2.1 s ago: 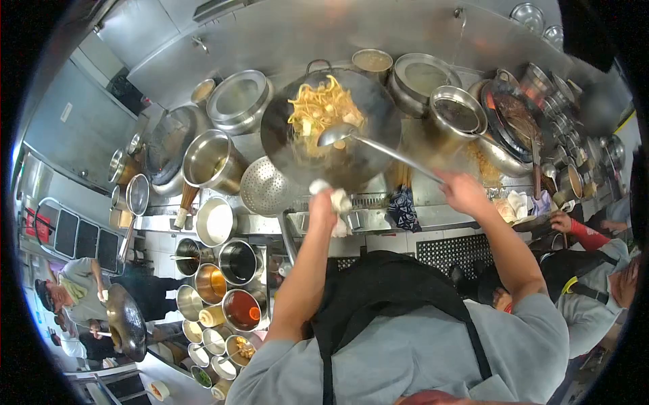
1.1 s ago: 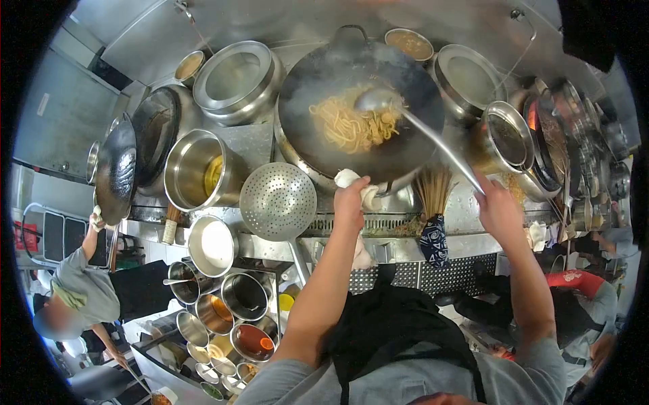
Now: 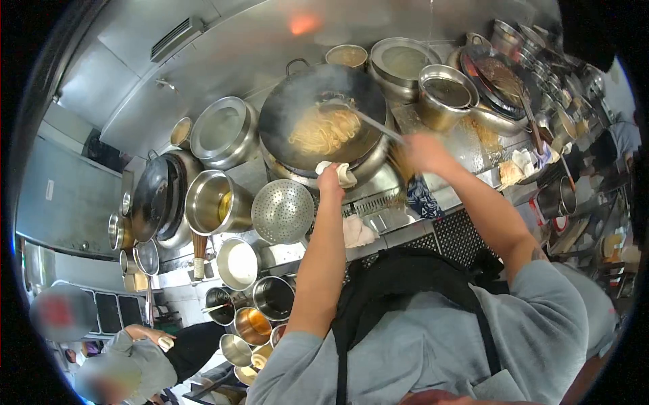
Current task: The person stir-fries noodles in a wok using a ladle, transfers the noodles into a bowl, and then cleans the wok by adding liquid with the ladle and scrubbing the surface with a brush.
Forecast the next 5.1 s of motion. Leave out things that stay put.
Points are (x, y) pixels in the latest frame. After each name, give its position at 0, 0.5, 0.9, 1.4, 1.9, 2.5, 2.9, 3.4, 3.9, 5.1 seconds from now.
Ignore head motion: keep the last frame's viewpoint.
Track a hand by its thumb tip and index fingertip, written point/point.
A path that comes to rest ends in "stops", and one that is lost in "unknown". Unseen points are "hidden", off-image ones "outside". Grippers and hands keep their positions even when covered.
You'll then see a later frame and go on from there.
large black wok: (322, 117) (318, 121) (319, 120) (316, 122) (319, 119) (320, 128) (335, 154) (333, 139) (326, 127) (315, 128)
long-handled steel ladle: (372, 123) (363, 118) (383, 137) (386, 127) (344, 145) (385, 142) (384, 146) (384, 141) (403, 129) (384, 124)
white folded cloth: (341, 173) (340, 172) (342, 171) (341, 171) (342, 171) (342, 183) (364, 230) (359, 201) (341, 176) (340, 168)
left hand: (336, 163)/(337, 162) (337, 157)/(342, 160) (336, 163)/(338, 160) (336, 162)/(336, 162) (335, 163)/(335, 162) (333, 174)/(334, 171) (357, 216)/(356, 211) (352, 195)/(353, 192) (333, 168)/(335, 165) (335, 161)/(337, 160)
right hand: (411, 150)/(405, 135) (413, 144)/(400, 127) (437, 151)/(424, 138) (443, 139)/(427, 126) (392, 170)/(384, 160) (446, 151)/(429, 142) (450, 166)/(433, 151) (450, 157)/(435, 142) (464, 169)/(456, 152) (435, 155)/(425, 141)

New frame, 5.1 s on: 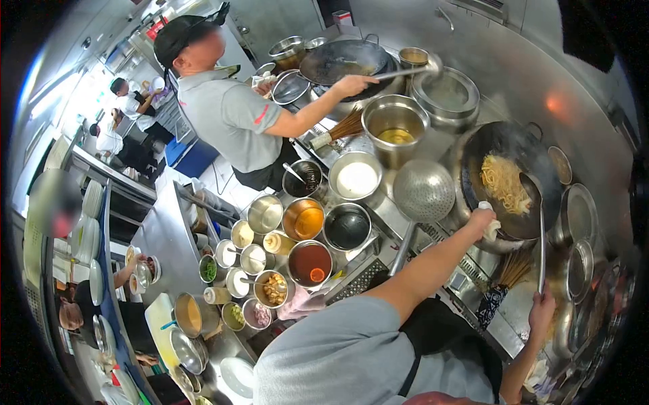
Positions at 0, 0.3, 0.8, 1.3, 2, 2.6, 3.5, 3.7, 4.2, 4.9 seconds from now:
large black wok: (510, 181) (514, 182) (517, 183) (518, 184) (522, 185) (521, 183) (516, 168) (510, 176) (518, 182) (513, 215)
long-handled steel ladle: (542, 238) (536, 207) (546, 246) (535, 210) (512, 221) (515, 213) (418, 130) (499, 143) (545, 240) (533, 274)
white folded cloth: (490, 222) (487, 217) (489, 223) (486, 224) (481, 224) (487, 225) (487, 217) (491, 220) (489, 227) (473, 264)
left hand: (494, 214)/(494, 216) (494, 212)/(496, 214) (494, 216)/(494, 217) (489, 213)/(491, 214) (486, 214)/(488, 216) (495, 215)/(494, 216) (500, 220)/(497, 214) (498, 216)/(497, 215) (492, 217)/(492, 216) (477, 255)/(480, 253)
right hand: (539, 295)/(545, 280) (542, 251)/(548, 233) (554, 305)/(560, 286) (534, 256)/(543, 241) (448, 311)/(452, 311) (513, 258)/(519, 256) (447, 146)/(448, 140) (541, 191)/(539, 168) (561, 301)/(564, 278) (552, 336)/(555, 315)

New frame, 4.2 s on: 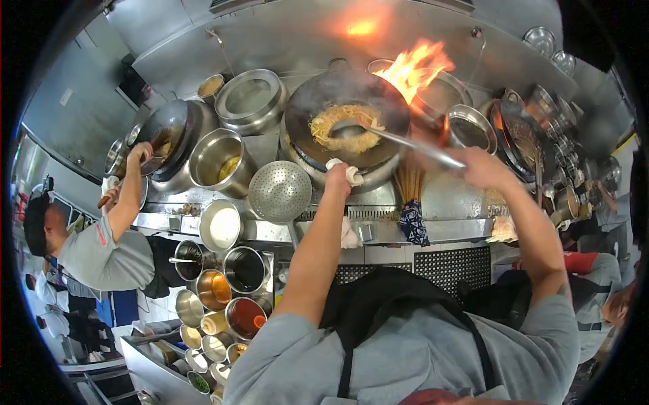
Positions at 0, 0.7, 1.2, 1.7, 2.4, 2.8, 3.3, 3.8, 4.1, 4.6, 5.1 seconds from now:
large black wok: (346, 119) (357, 148) (354, 153) (351, 162) (348, 127) (355, 138) (355, 134) (354, 127) (365, 116) (348, 129) (344, 132)
long-handled steel ladle: (404, 142) (420, 174) (414, 164) (409, 164) (426, 166) (403, 158) (421, 162) (428, 148) (388, 155) (387, 162) (429, 155)
white folded cloth: (350, 173) (359, 213) (358, 221) (352, 236) (349, 175) (349, 191) (357, 185) (352, 183) (345, 176) (338, 189) (325, 224)
left hand: (345, 165)/(346, 163) (355, 204)/(357, 200) (353, 213)/(355, 208) (351, 227)/(350, 221) (346, 165)/(353, 162) (344, 178)/(349, 173) (352, 172)/(358, 170) (348, 172)/(350, 171) (350, 175)/(339, 175) (338, 177)/(341, 174) (327, 215)/(329, 208)
right hand: (459, 173)/(444, 155) (485, 202)/(469, 185) (481, 203)/(469, 183) (467, 208)/(463, 190) (462, 230)/(466, 221) (464, 186)/(460, 181) (472, 216)/(471, 204) (461, 199)/(463, 195) (399, 177)/(401, 183) (405, 188)/(403, 191) (481, 201)/(468, 204)

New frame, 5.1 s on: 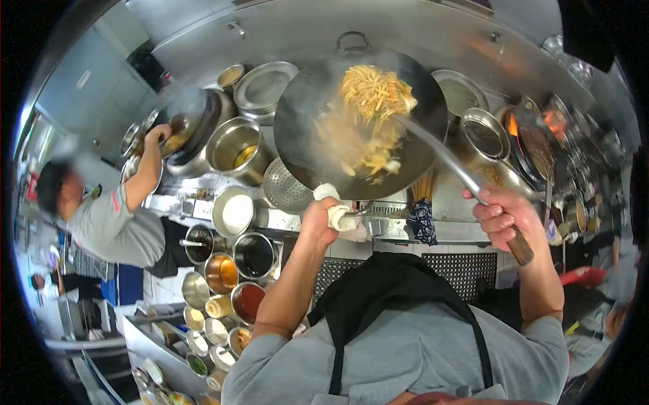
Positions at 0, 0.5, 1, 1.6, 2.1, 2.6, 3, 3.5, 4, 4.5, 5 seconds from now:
large black wok: (360, 125) (375, 186) (352, 200) (337, 233) (342, 248) (336, 253) (365, 249) (387, 245) (392, 246) stops
long-handled steel ladle: (439, 149) (502, 142) (409, 68) (344, 70) (334, 89) (277, 86) (240, 104) (235, 162) (244, 207) (253, 214) (257, 221)
white folded cloth: (337, 211) (407, 281) (427, 235) (409, 226) (409, 230) (392, 218) (407, 200) (417, 184) stops
left hand: (339, 201)/(341, 196) (408, 273)/(395, 260) (424, 230)/(405, 231) (407, 223)/(393, 230) (406, 227)/(395, 239) (389, 218)/(383, 228) (403, 201)/(401, 212) (415, 185)/(414, 197) (417, 180)/(417, 193) (414, 178)/(415, 190) (417, 182)/(418, 195)
right hand: (485, 191)/(472, 194) (557, 156)/(545, 167) (445, 47)/(446, 62) (362, 42)/(370, 54) (335, 60)/(349, 72) (273, 65)/(290, 73) (235, 86)/(251, 93) (233, 145)/(241, 148) (245, 190)/(252, 193) (255, 197)/(259, 201) unknown

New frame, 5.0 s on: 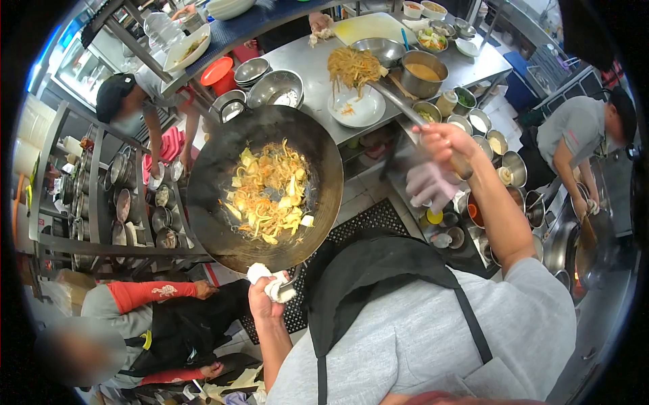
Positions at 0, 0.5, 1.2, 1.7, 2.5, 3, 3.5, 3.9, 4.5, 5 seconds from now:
large black wok: (265, 189) (266, 188) (266, 188) (261, 189) (206, 208) (205, 203) (231, 202) (235, 188) (249, 183) (253, 182)
long-handled steel ladle: (403, 122) (401, 127) (406, 104) (413, 105) (377, 108) (261, 189) (257, 179) (279, 171) (358, 93) (378, 103)
white folded cloth: (273, 282) (276, 283) (277, 284) (272, 274) (237, 275) (229, 267) (260, 278) (264, 259) (269, 254) (279, 250)
left hand: (270, 278)/(269, 268) (274, 279)/(275, 269) (275, 279)/(274, 268) (269, 269)/(270, 260) (235, 270)/(233, 262) (230, 262)/(227, 253) (255, 270)/(256, 263) (261, 252)/(261, 246) (265, 247)/(266, 243) (275, 238)/(277, 238)

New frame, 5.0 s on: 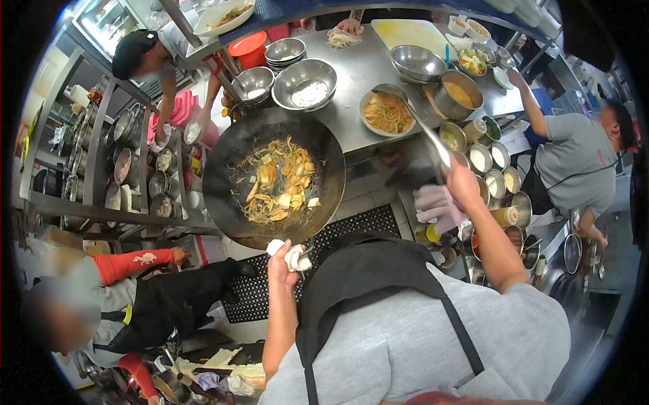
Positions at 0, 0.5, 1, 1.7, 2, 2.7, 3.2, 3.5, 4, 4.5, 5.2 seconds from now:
large black wok: (274, 179) (275, 178) (268, 186) (262, 187) (266, 186) (265, 183) (266, 184) (269, 183) (274, 179) (276, 178) (270, 182)
long-handled steel ladle: (424, 129) (434, 130) (287, 183) (322, 186) (300, 163) (322, 218) (312, 205) (335, 195) (424, 130) (428, 131) (357, 150)
right hand: (450, 173)/(450, 155) (453, 187)/(457, 168) (356, 198)/(333, 183) (390, 194)/(363, 184) (367, 180)/(343, 168) (364, 233)/(355, 230) (362, 219)/(346, 218) (379, 213)/(363, 211) (464, 172)/(451, 164) (453, 180)/(454, 158) (403, 196)/(393, 170)

